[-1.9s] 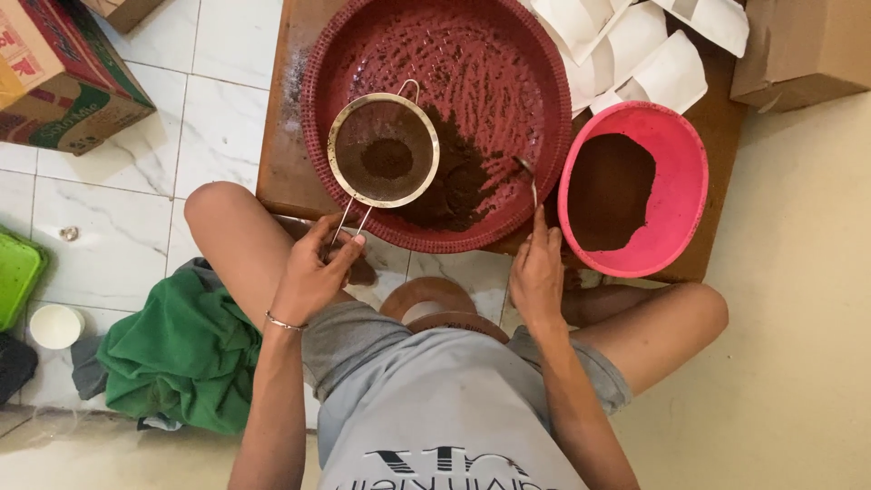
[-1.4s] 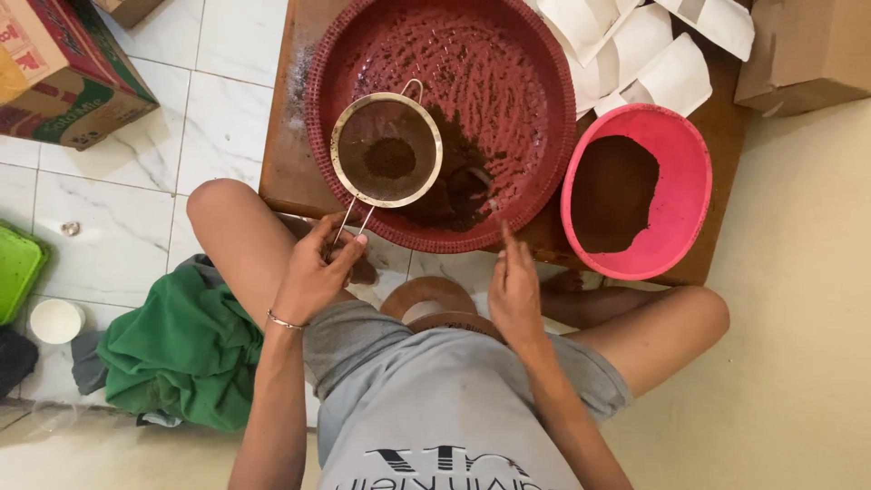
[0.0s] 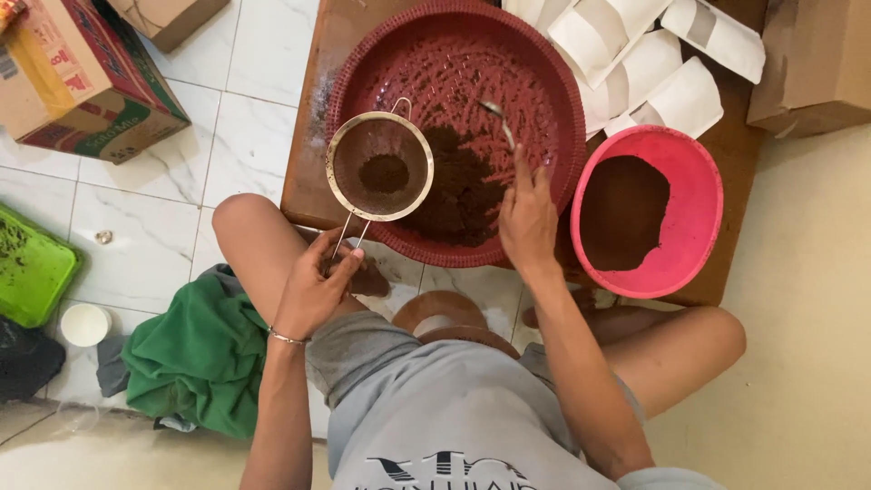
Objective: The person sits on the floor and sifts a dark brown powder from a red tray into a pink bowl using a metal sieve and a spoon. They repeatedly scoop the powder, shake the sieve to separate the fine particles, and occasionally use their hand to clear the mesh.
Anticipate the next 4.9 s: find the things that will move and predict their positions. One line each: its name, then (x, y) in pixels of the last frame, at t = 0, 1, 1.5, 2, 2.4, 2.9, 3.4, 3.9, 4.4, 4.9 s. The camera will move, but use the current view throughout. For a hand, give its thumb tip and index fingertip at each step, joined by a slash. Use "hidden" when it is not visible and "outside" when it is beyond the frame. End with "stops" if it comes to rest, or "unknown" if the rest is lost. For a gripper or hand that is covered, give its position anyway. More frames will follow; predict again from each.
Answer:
round metal sieve: (380, 166) (374, 164) (378, 164) (397, 177) (441, 203) (445, 203) (446, 201) (443, 197) stops
metal spoon: (508, 133) (518, 111) (510, 98) (460, 113) (433, 118) (426, 112) (435, 68) (444, 82) (417, 145) (403, 150)
left hand: (355, 254)/(352, 232) (351, 256)/(347, 233) (355, 256)/(352, 234) (370, 264)/(368, 241) (410, 285)/(406, 259) stops
right hand: (513, 190)/(518, 145) (521, 143)/(521, 116) (527, 132)/(513, 102) (492, 135)/(476, 115) (469, 132)/(448, 116) (460, 124)/(446, 110) (455, 101)/(435, 76) (462, 107)/(441, 87) (449, 141)/(424, 136) (438, 125)/(419, 130)

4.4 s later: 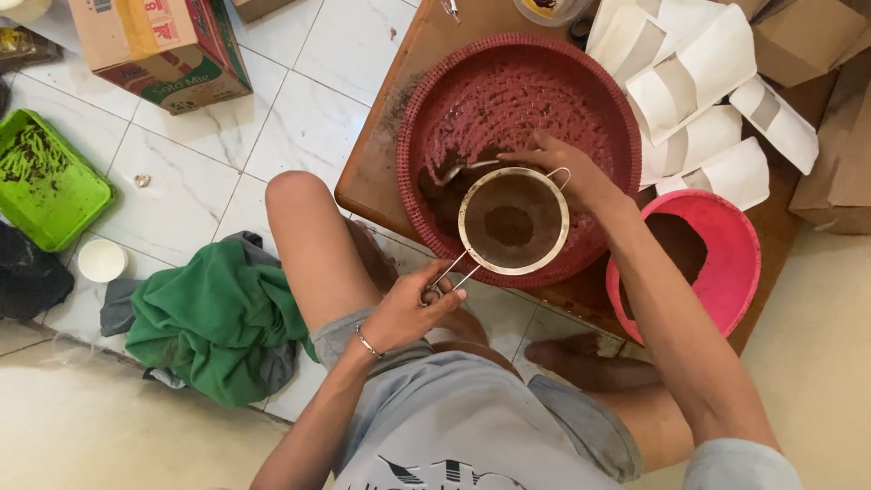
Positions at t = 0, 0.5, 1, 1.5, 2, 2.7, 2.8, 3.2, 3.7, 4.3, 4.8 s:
round metal sieve: (513, 220) (515, 214) (519, 219) (514, 221) (508, 219) (505, 186) (508, 192) (522, 195) (613, 221) (709, 280) (731, 292)
metal spoon: (483, 163) (467, 165) (509, 116) (490, 143) (490, 151) (526, 239) stops
left hand: (456, 295)/(457, 268) (455, 293)/(458, 265) (458, 297)/(459, 267) (455, 296)/(456, 268) (452, 293)/(451, 266) (445, 262)/(449, 237) (448, 266)/(452, 242) (461, 261)/(462, 239) (539, 281)/(541, 241) (638, 306)/(638, 270) (662, 311)/(662, 279)
right hand: (525, 168)/(501, 158) (517, 150)/(495, 151) (522, 139)/(514, 119) (528, 157)/(510, 143) (533, 171)/(515, 156) (553, 278)/(559, 257) (547, 289)/(562, 265) (554, 345)/(558, 310) (717, 307)/(757, 252) (785, 319)/(838, 269) (792, 320)/(838, 267)

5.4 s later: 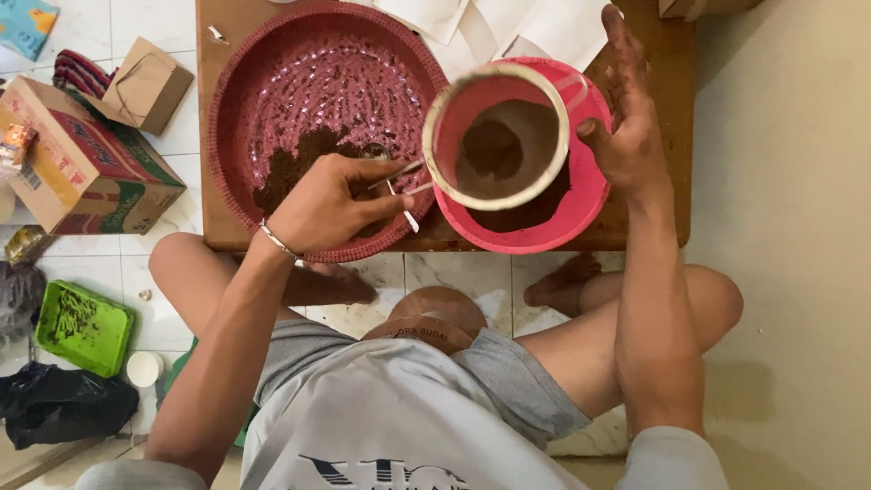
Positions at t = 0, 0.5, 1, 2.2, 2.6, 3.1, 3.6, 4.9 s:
round metal sieve: (495, 136) (514, 149) (528, 125) (536, 106) (534, 121) (523, 104) (523, 121) (528, 129)
left hand: (403, 207)/(409, 172) (418, 203)/(423, 172) (426, 194)/(435, 160) (432, 182)/(441, 146) (430, 185)/(439, 150) (424, 180)/(429, 145) (423, 183)/(429, 151) (423, 183)/(432, 157)
right hand: (577, 132)/(603, 18) (591, 130)/(618, 23) (616, 122)/(650, 20) (638, 91)/(653, 15) (635, 105)/(647, 11) (623, 103)/(646, 8) (605, 92)/(640, 3) (625, 83)/(622, 15)

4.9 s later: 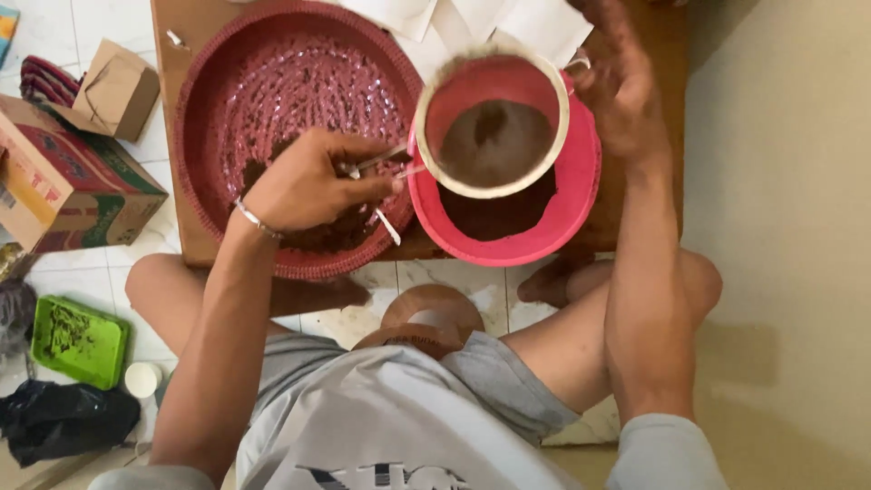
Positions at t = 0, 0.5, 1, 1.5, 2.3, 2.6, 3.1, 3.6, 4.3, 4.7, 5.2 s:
round metal sieve: (493, 120) (509, 97) (518, 86) (520, 111) (221, 175) (234, 195) (252, 205) (270, 195) (274, 181) (268, 181) (254, 181)
metal spoon: (374, 208) (374, 208) (374, 208) (374, 208) (374, 208) (374, 197) (354, 190) (350, 229) (251, 200) (277, 180) (332, 214)
left hand: (389, 182)/(397, 155) (405, 175)/(410, 141) (413, 168)/(417, 134) (408, 182)/(415, 149) (218, 262)/(222, 247) (232, 274)/(236, 258) (254, 283)/(258, 267) (269, 274)/(271, 256) (281, 265)/(283, 244) (274, 264)/(277, 243) (266, 264)/(267, 244)
right hand: (584, 66)/outside (609, 70)/outside (623, 62)/outside (619, 70)/outside (391, 265)/(416, 269) (395, 222)/(417, 252) (383, 216)/(396, 230) (386, 248)/(389, 273) (311, 239)/(307, 231) (336, 225)/(335, 218) (376, 244)/(382, 241)

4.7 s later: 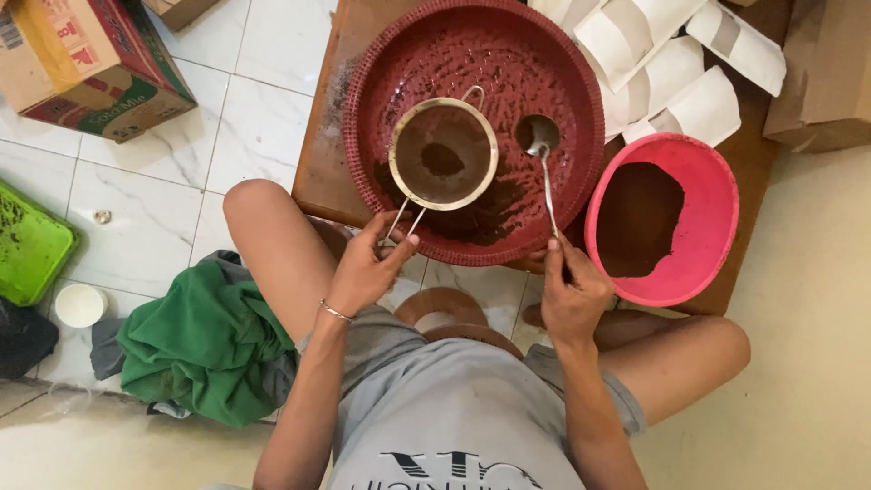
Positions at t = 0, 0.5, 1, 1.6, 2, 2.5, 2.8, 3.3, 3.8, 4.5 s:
round metal sieve: (444, 154) (419, 143) (427, 145) (455, 151) (453, 152) (441, 156) (427, 165) (461, 180) (486, 183) (466, 205)
metal spoon: (547, 182) (530, 223) (541, 210) (526, 179) (516, 182) (571, 198) (528, 239) (528, 266) stops
left hand: (412, 239)/(406, 215) (393, 233)/(389, 210) (398, 233)/(393, 211) (422, 237)/(415, 211) (422, 238)/(414, 213) (410, 239)/(406, 216) (397, 250)/(395, 226) (435, 272)/(431, 243) (449, 263)/(455, 245) (450, 287)/(447, 256)
right hand: (556, 241)/(547, 232) (535, 262)/(532, 260) (554, 259)/(537, 261) (537, 239)/(534, 219) (530, 238)/(529, 216) (563, 251)/(555, 242) (515, 296)/(528, 271) (496, 305)/(497, 291) (476, 319)/(475, 317) (466, 327)/(478, 309)

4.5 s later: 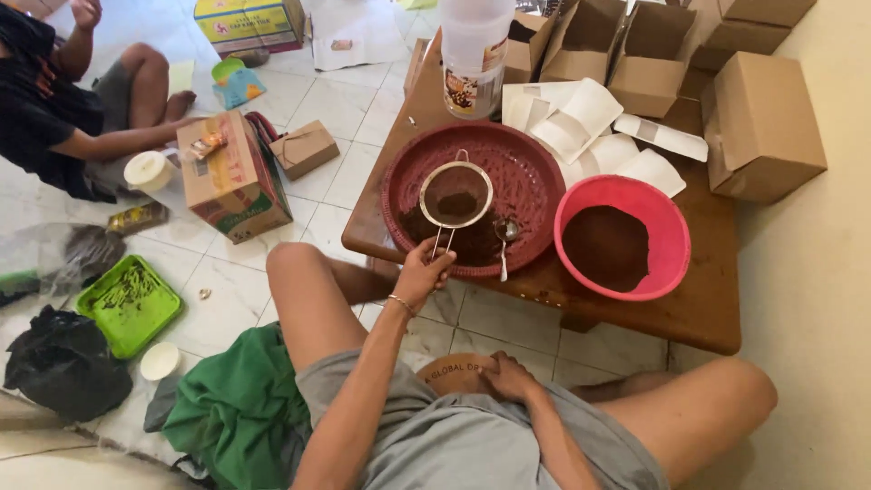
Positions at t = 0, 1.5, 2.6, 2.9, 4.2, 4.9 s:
round metal sieve: (456, 195) (468, 198) (488, 207) (488, 205) (469, 199) (468, 200)
left hand: (451, 256)/(449, 243) (459, 260)/(457, 243) (466, 271)/(467, 256) (467, 269)/(468, 255) (453, 261)/(453, 244) (452, 258)/(454, 247)
right hand: (483, 370)/(495, 362) (479, 349)/(497, 344) (477, 341)/(486, 336) (480, 338)/(484, 334) (489, 306)/(489, 306) (504, 314)/(507, 314)

